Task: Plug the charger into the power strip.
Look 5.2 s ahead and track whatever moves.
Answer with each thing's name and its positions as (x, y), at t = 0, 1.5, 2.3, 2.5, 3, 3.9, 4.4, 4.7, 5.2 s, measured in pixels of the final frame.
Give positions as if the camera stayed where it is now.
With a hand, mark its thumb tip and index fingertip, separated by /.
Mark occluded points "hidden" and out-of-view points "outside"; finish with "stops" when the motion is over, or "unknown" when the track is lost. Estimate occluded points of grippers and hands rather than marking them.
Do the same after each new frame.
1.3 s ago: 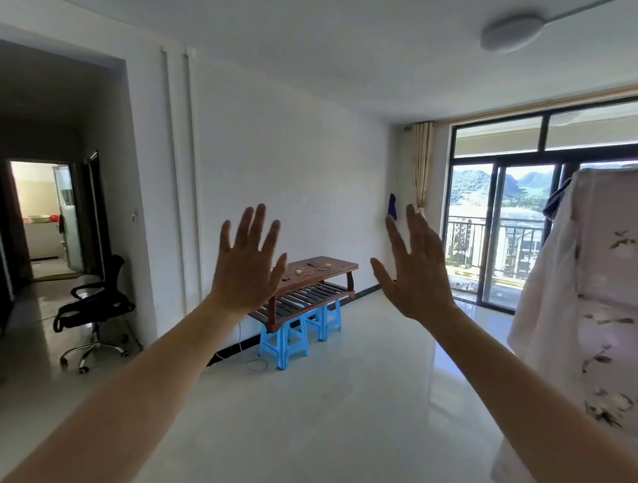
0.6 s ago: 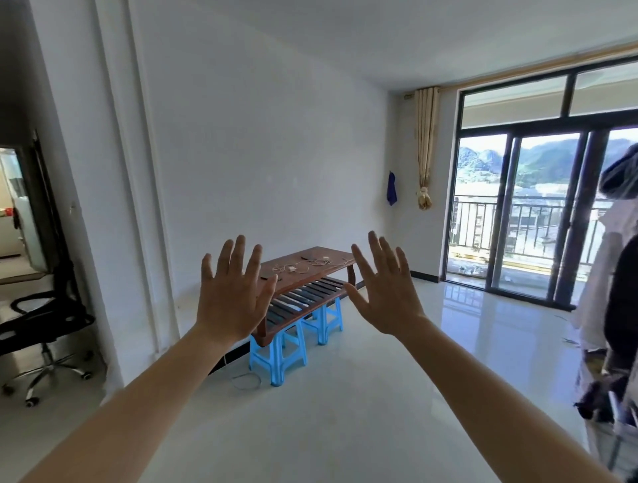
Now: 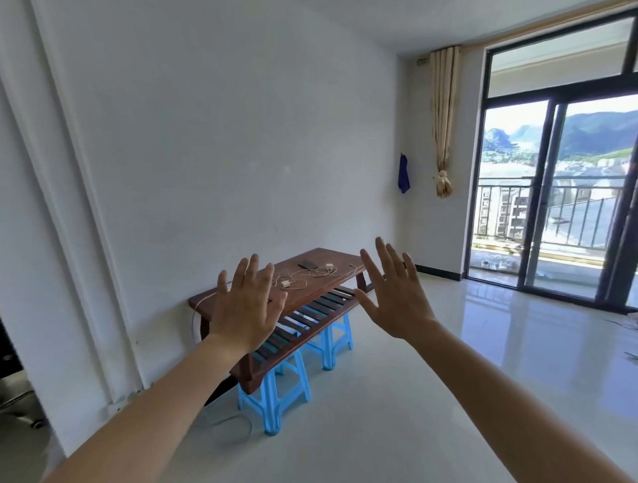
small white charger plug: (286, 284) (286, 284) (283, 271) (283, 267) (275, 266) (237, 277) (232, 278) (230, 278) (227, 278)
white charging cable: hidden (280, 258) (276, 268) (278, 265) (284, 263) (266, 270) (262, 274) stops
left hand: (283, 293)/(268, 271) (277, 262)/(270, 261) (273, 291)/(273, 290) (276, 283)/(271, 284) (270, 267)/(271, 266) (232, 292)/(224, 288) (230, 294)/(222, 290) (228, 294)/(221, 292) (226, 294)/(216, 293)
right hand: (356, 292)/(367, 253) (297, 268)/(293, 259) (283, 269)/(283, 272) (285, 264)/(283, 268) (280, 268)/(275, 265) (242, 276)/(236, 276) (236, 276)/(229, 277) (233, 277)/(228, 278) (223, 277)/(224, 280)

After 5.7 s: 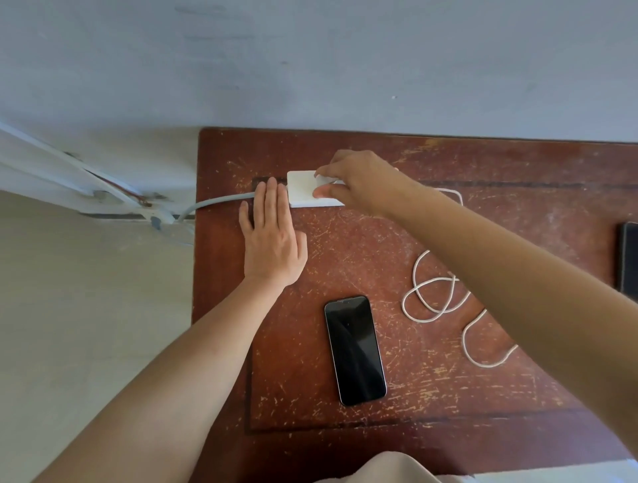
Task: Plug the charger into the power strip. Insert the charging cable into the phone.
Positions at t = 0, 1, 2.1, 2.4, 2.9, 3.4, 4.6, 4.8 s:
small white charger plug: (325, 186) (335, 195) (335, 195) (335, 195) (335, 195) (335, 195) hidden hidden
black smartphone: (355, 350) (355, 350) (360, 352) (360, 347) (382, 319) (426, 347) (425, 325) (425, 323)
white charging cable: (439, 296) (480, 294) (472, 303) (471, 315) (490, 326) (497, 330) (571, 404) (569, 402)
left hand: (296, 226)/(281, 189) (437, 348)/(449, 310) (387, 341)/(315, 311) (388, 334)/(313, 301) (405, 300)/(354, 279) (382, 299)/(422, 271) (393, 261)/(456, 262) (393, 261)/(455, 257)
right hand: (316, 190)/(319, 173) (498, 387)/(488, 362) (511, 331)/(487, 329) (486, 354)/(463, 362) (453, 357)/(434, 361) (478, 365)/(444, 346) (530, 449)/(505, 451) (523, 437)/(505, 447)

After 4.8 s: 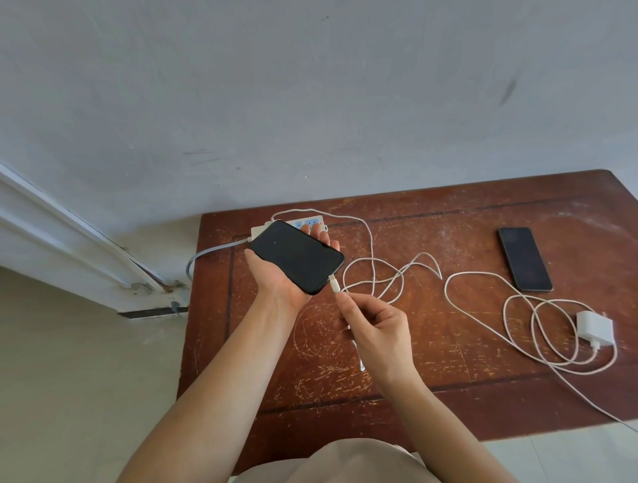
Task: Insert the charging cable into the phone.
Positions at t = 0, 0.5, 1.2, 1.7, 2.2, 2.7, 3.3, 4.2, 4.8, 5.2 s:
black smartphone: (297, 257) (298, 258) (305, 255) (309, 255) (309, 260) (313, 265) (310, 267) (288, 302) (281, 306) (280, 306)
left hand: (276, 228)/(311, 225) (278, 228)/(314, 225) (280, 222)/(326, 225) (279, 219)/(332, 229) (272, 221)/(333, 237) (274, 226)/(335, 241) (274, 224)/(334, 242) (253, 282)/(275, 294) (253, 283)/(266, 300) (263, 281)/(269, 291)
right hand: (342, 295)/(332, 301) (347, 293)/(337, 299) (348, 293)/(341, 312) (354, 290)/(342, 294) (356, 291)/(341, 302) (355, 302)/(340, 302) (351, 309)/(335, 299) (309, 331)/(306, 325) (308, 333)/(298, 324) (317, 318)/(314, 307)

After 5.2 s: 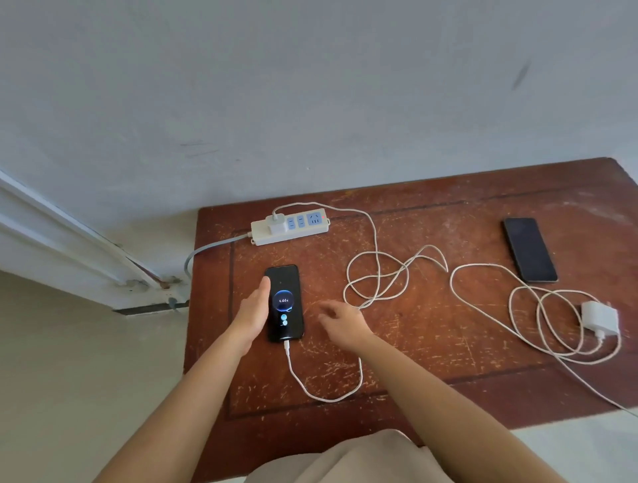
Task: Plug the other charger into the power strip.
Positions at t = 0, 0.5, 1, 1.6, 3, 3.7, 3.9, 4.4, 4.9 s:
large white charger plug: (600, 318) (600, 318) (595, 317) (618, 294) (327, 220) (318, 222) (318, 225) (312, 222) (306, 220)
white charging cable: (546, 321) (546, 321) (546, 321) (572, 321) (547, 295) (557, 306) (559, 309) (565, 315) (565, 315)
left hand: (267, 278)/(272, 288) (439, 297)/(422, 271) (528, 310)/(509, 277) (533, 318)/(509, 291) (296, 261)/(286, 230) (288, 257)/(281, 241) (289, 259)/(282, 244) (288, 250)/(281, 243) (411, 285)/(403, 261)
right hand: (323, 314)/(319, 303) (530, 332)/(546, 314) (605, 310)/(629, 321) outside/(616, 301) (339, 222)/(330, 199) (317, 223)/(310, 207) (316, 225)/(306, 206) (315, 226)/(305, 196) (489, 305)/(502, 277)

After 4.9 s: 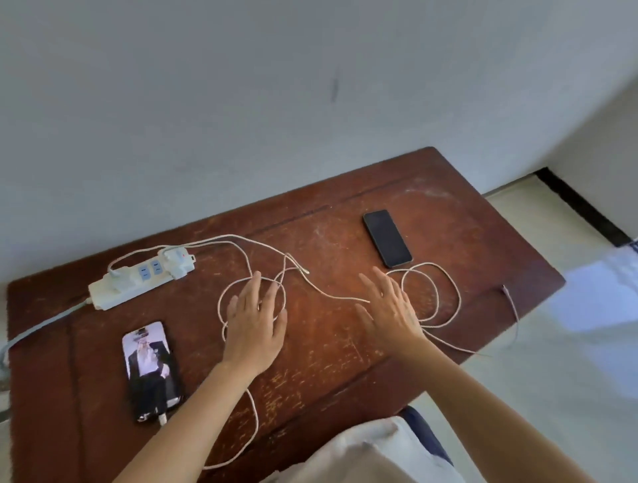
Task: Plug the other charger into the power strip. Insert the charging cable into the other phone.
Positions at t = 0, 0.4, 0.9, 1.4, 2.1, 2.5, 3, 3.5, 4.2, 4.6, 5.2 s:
dark smartphone with light rim: (387, 238) (387, 238) (387, 238) (388, 232) (393, 206) (412, 183) (407, 169) (402, 171) (409, 176) (413, 171) (415, 173)
white charging cable: (426, 296) (426, 296) (422, 305) (412, 302) (449, 288) (443, 290) (493, 286) (466, 289) (468, 288) (472, 290) (465, 290)
left hand: (284, 308)/(273, 285) (395, 290)/(385, 263) (432, 274)/(415, 248) (405, 240)/(369, 218) (415, 201)/(393, 204) (371, 159)/(398, 173) (377, 136)/(422, 140) (372, 146)/(417, 140) (384, 151)/(422, 146) (381, 144)/(428, 145) (377, 148)/(425, 150)
right hand: (358, 304)/(364, 274) (455, 304)/(465, 282) (504, 295)/(502, 288) (442, 286)/(449, 281) (436, 222)/(428, 214) (475, 198)/(464, 226) (567, 187)/(525, 195) (482, 234)/(478, 231) (492, 225)/(483, 230) (490, 225)/(482, 234) (488, 227)/(479, 233)

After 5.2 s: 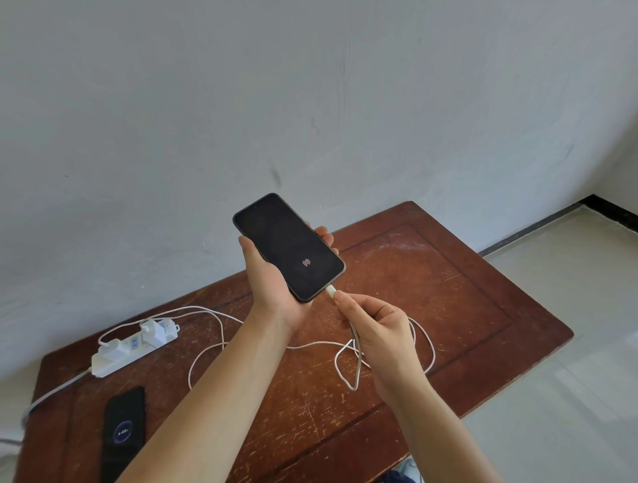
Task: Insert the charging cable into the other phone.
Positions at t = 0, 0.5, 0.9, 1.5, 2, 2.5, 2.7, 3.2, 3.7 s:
dark smartphone with light rim: (289, 247) (301, 256) (310, 261) (319, 269) (327, 275) (318, 300) (310, 316) (312, 347) (320, 350)
white charging cable: (353, 353) (351, 358) (358, 361) (358, 361) (358, 361) (358, 361) (358, 361) (387, 335) (388, 333)
left hand: (248, 233)/(304, 226) (258, 236)/(312, 232) (271, 238)/(311, 236) (280, 239)/(325, 242) (290, 252)/(331, 250) (292, 289)/(307, 288) (285, 305)/(300, 305) (293, 339)/(307, 338) (302, 342)/(311, 346)
right hand: (338, 291)/(331, 297) (337, 302)/(328, 310) (363, 287)/(341, 296) (370, 304)/(351, 310) (380, 306)/(362, 312) (347, 335)/(346, 360) (323, 406)/(339, 426) (388, 356)/(384, 361) (391, 352)/(391, 353)

